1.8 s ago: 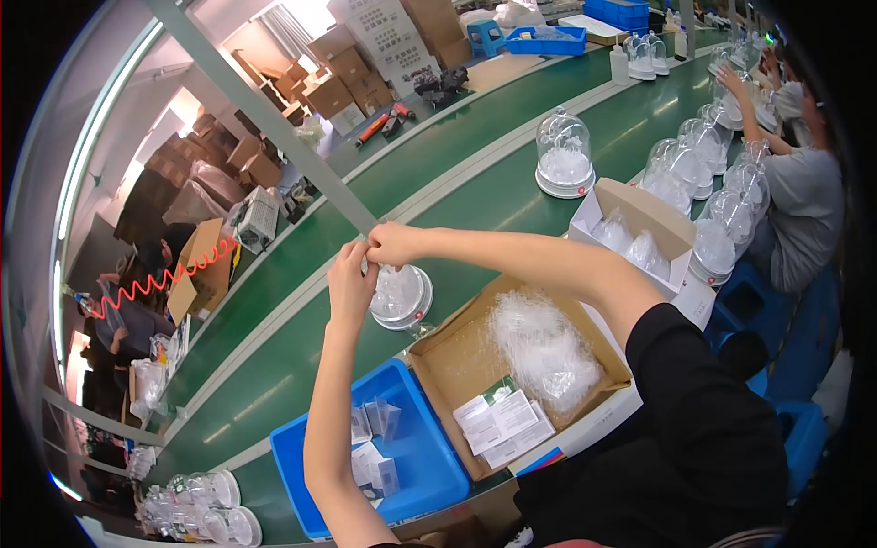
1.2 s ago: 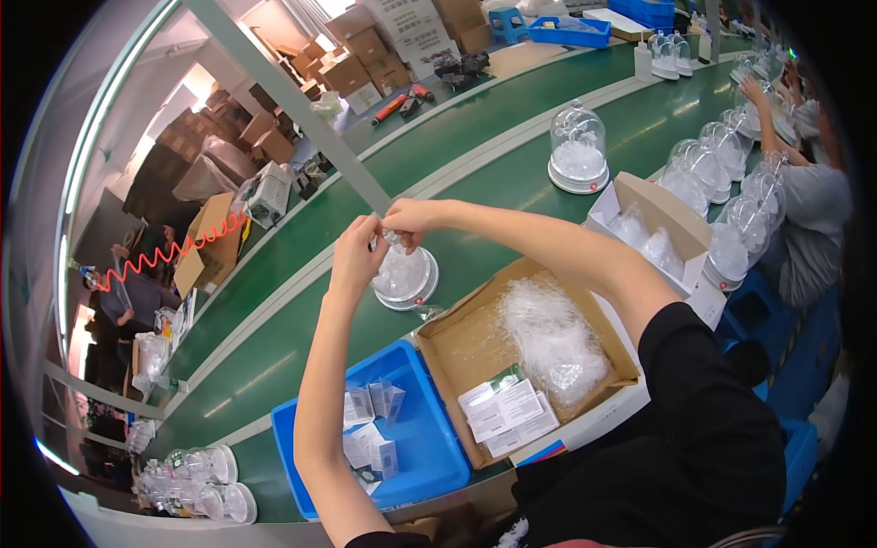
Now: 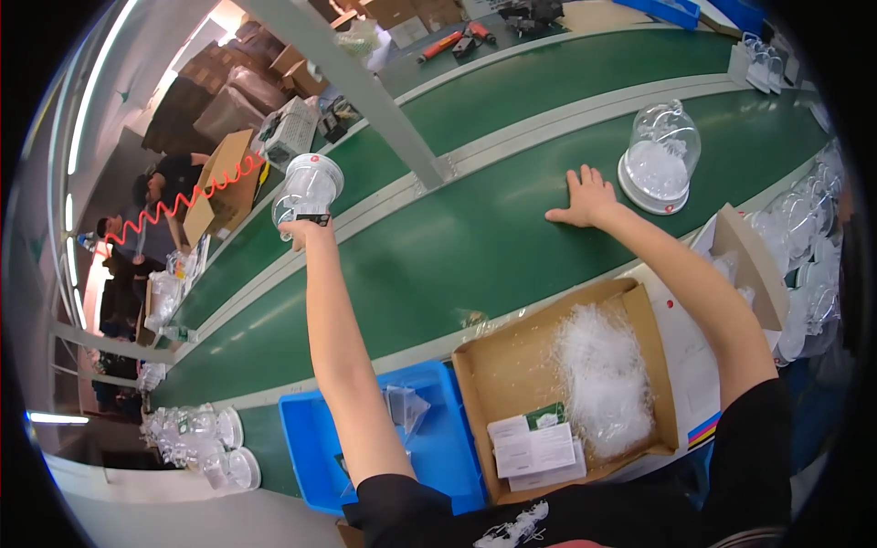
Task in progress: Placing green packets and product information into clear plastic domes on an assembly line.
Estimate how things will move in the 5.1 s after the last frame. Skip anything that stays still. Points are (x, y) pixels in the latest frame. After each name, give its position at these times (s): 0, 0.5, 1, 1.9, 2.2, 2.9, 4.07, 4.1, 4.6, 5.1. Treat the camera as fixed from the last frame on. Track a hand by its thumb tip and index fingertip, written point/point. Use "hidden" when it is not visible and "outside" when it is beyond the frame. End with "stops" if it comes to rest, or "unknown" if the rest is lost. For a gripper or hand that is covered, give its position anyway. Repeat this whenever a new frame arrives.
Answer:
clear plastic dome with white base: (307, 193) (261, 200) stops
green and white folded product tag: hidden hidden hidden hidden hidden (506, 436) (519, 423) (521, 423) (516, 420) (531, 403)
left hand: (274, 218)/(293, 224) (322, 160)/(321, 178) (415, 264)/(398, 236) (444, 357)/(448, 345) (443, 354)/(445, 341) (347, 321)/(348, 302) (522, 457)/(520, 431) (523, 456)/(522, 433) (503, 441)/(502, 416) (525, 441)/(527, 408)

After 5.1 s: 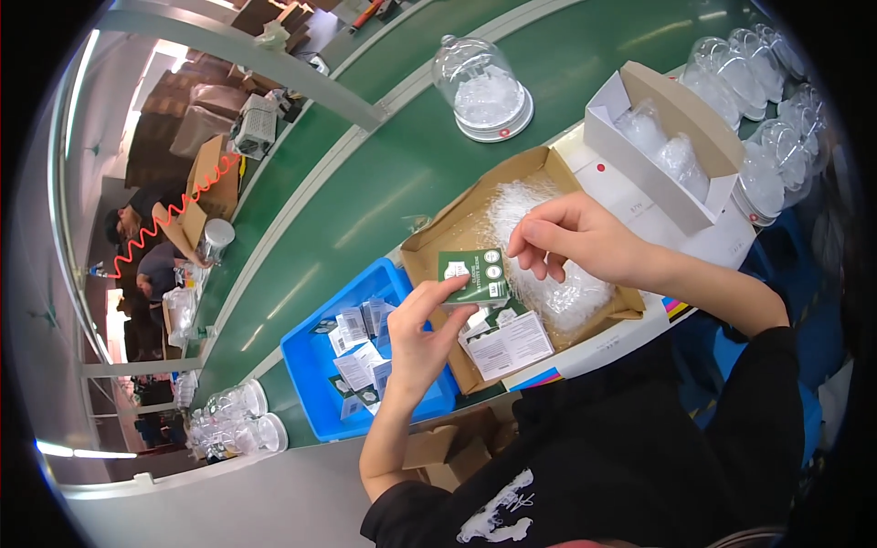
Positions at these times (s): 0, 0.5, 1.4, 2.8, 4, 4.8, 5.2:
green and white folded product tag: (473, 277) (487, 308) (500, 328) (556, 320) (543, 304) (466, 242) (460, 251)
thin clear plastic tag fastener: (508, 252) (510, 251) (496, 282) (530, 285) (520, 275) (474, 261) (436, 221)
left hand: (472, 313)/(461, 276) (475, 298)/(465, 257) (486, 292)/(488, 275) (533, 306)/(522, 290) (521, 292)/(514, 280) (452, 257)/(449, 262) (422, 222)/(429, 221)
right hand: (524, 229)/(517, 256) (525, 218)/(517, 253) (515, 282)/(510, 277) (538, 277)/(537, 284) (530, 274)/(524, 273) (486, 259)/(478, 257) (446, 220)/(443, 228)

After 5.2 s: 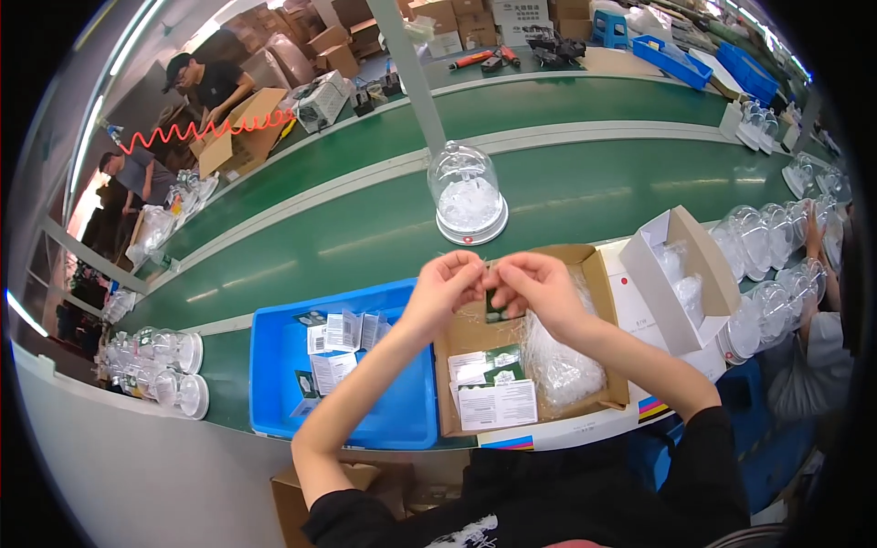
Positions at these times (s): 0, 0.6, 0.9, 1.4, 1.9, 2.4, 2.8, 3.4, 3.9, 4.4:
green and white folded product tag: (495, 301) (434, 199) (430, 189) (431, 186) (425, 187) (419, 191) (414, 193) (402, 196) (387, 197) (377, 204)
thin clear plastic tag fastener: (489, 266) (432, 158) (439, 151) (441, 152) (432, 154) (425, 156) (420, 155) (409, 159) (400, 160) (391, 165)
left hand: (474, 262)/(479, 264) (432, 153)/(426, 146) (429, 150)/(429, 146) (432, 151)/(436, 150) (424, 157)/(430, 147) (418, 163)/(426, 149) (413, 165)/(419, 151) (401, 170)/(408, 155) (399, 171)/(401, 155) (389, 172)/(388, 160)
right hand: (503, 268)/(493, 274) (435, 166)/(432, 168) (446, 156)/(450, 154) (444, 153)/(447, 157) (434, 153)/(439, 159) (426, 157)/(431, 162) (421, 159)/(425, 165) (411, 163)/(413, 169) (402, 166)/(407, 173) (392, 169)/(398, 176)

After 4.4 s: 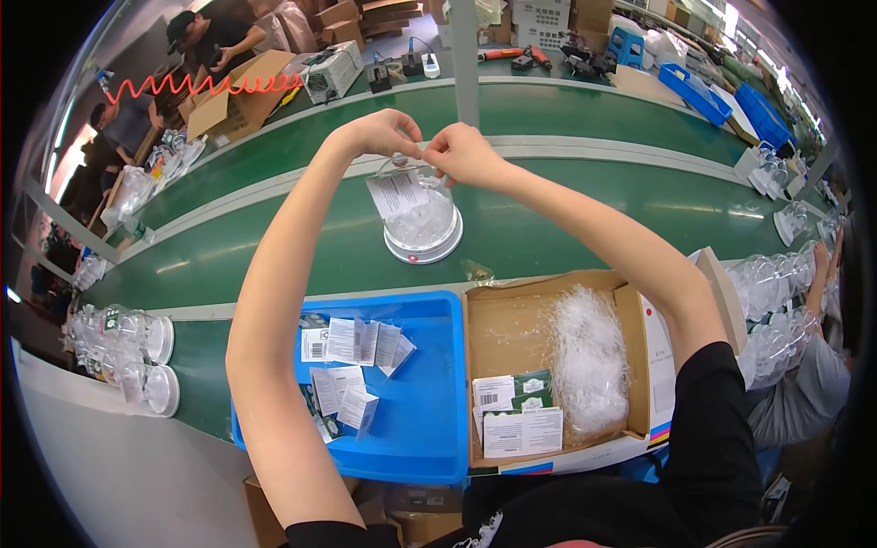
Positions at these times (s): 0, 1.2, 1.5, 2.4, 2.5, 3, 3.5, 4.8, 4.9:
clear plastic dome with white base: (418, 214) (393, 212) (376, 149) (362, 112) (363, 105) (438, 146) stops
green and white folded product tag: (397, 193) (335, 215) (331, 144) hidden hidden hidden hidden (446, 132) (446, 132)
green and white folded product tag: (511, 389) (511, 389) (511, 389) (511, 389) (511, 389) (511, 389) (505, 383) (498, 357) (495, 357)
left hand: (418, 159)/(415, 144) (359, 172)/(357, 156) (345, 100)/(334, 99) (390, 133)/(371, 114) (405, 146)/(393, 129) (526, 396)/(522, 370) (490, 431)/(501, 406) (466, 345)/(486, 326) (464, 342)/(479, 324)
right hand: (423, 156)/(428, 165) (499, 208)/(510, 194) (549, 235)/(558, 187) (524, 246)/(530, 188) (527, 240)/(532, 186) (521, 226)/(528, 199) (536, 341)/(536, 325) (532, 341)/(536, 334) (517, 366)/(523, 359)

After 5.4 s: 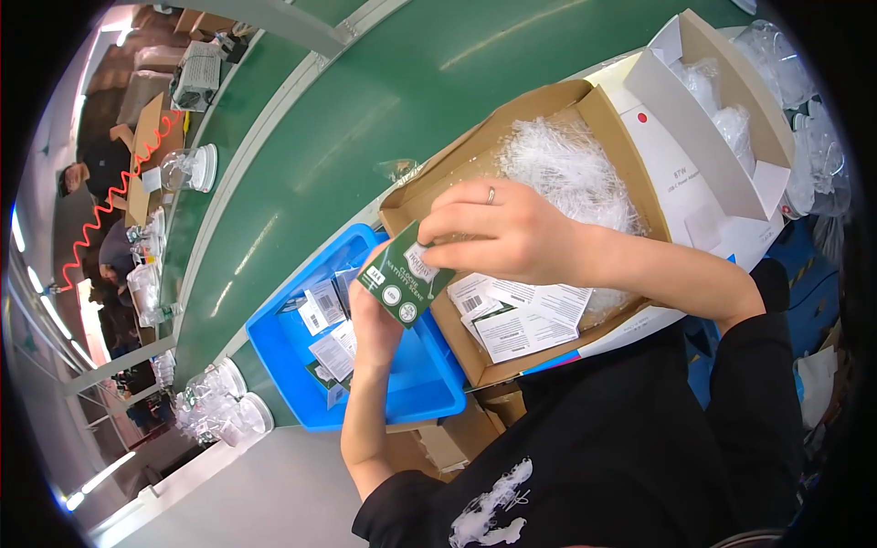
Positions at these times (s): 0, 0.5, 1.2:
left hand: (367, 276)/(392, 240) (389, 254)/(390, 231) (402, 262)/(400, 250)
right hand: (453, 261)/(442, 253) (453, 248)/(446, 239) (445, 239)/(437, 237)

